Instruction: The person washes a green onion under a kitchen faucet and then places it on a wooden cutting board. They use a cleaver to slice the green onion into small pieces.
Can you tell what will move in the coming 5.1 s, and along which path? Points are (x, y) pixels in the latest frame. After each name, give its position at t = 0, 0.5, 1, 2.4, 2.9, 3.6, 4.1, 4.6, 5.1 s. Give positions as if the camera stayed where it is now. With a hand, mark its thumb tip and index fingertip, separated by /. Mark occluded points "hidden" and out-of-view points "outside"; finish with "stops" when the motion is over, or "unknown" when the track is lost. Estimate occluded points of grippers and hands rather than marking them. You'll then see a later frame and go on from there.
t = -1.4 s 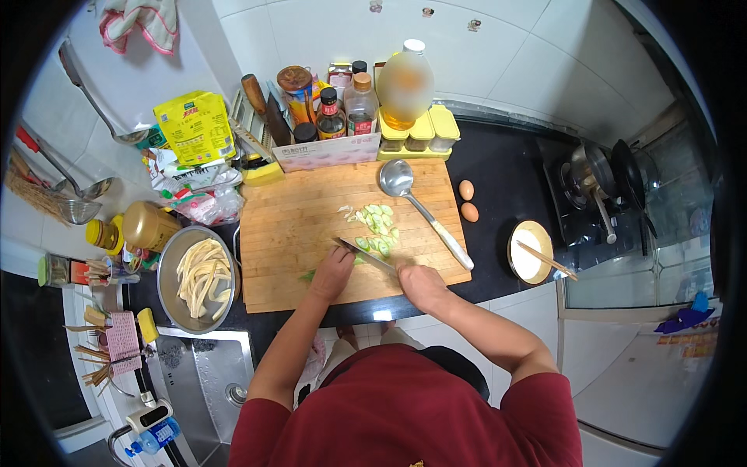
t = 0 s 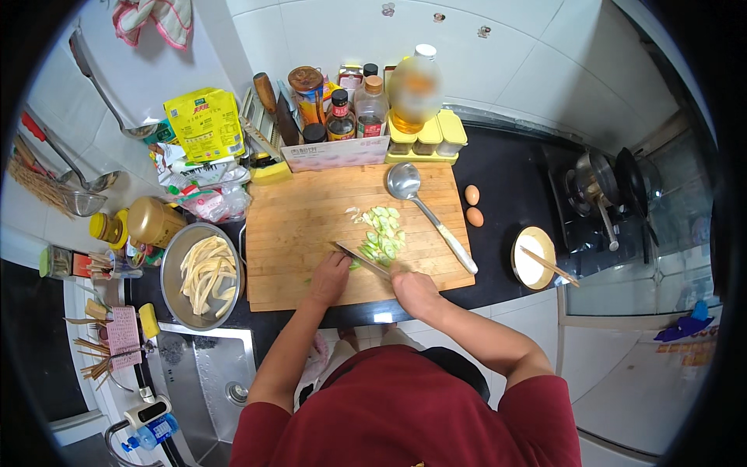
steel cleaver: (364, 260) (364, 242) (357, 240) (362, 240) (361, 257) (368, 250) (360, 240) (359, 232) (345, 247)
green onion: (350, 265) (358, 261) (366, 254) (356, 255) (356, 256) (367, 246) (366, 249) (363, 245) (356, 249)
left hand: (346, 269)/(350, 263) (353, 265)/(358, 259) (362, 263)/(365, 257) (350, 268)/(356, 263) (347, 266)/(351, 262) (360, 262)/(362, 258) (353, 261)/(357, 258) (353, 264)/(355, 260) (346, 264)/(350, 260)
right hand: (400, 282)/(399, 275) (398, 268)/(398, 264) (394, 269)/(393, 264) (390, 270)/(391, 267) (396, 280)/(395, 277) (402, 273)/(401, 268) (392, 266)/(392, 262) (381, 265)/(385, 262) (375, 272)/(375, 269)

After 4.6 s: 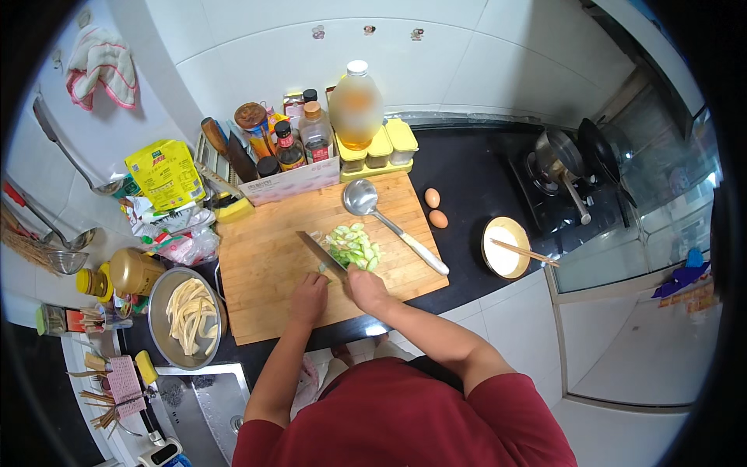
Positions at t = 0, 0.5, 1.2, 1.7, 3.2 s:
steel cleaver: (324, 255) (314, 271) (315, 270) (328, 283) (324, 267)
green onion: (330, 266) (325, 271) (329, 272) (330, 274) (358, 242)
left hand: (324, 286)/(326, 282) (319, 288)/(321, 283) (323, 288)/(326, 284) (319, 291)/(322, 287) (293, 287)/(288, 278)
right hand: (351, 283)/(355, 279) (347, 291)/(347, 288) (346, 288)/(348, 286) (361, 300)/(362, 296) (352, 283)/(358, 276)

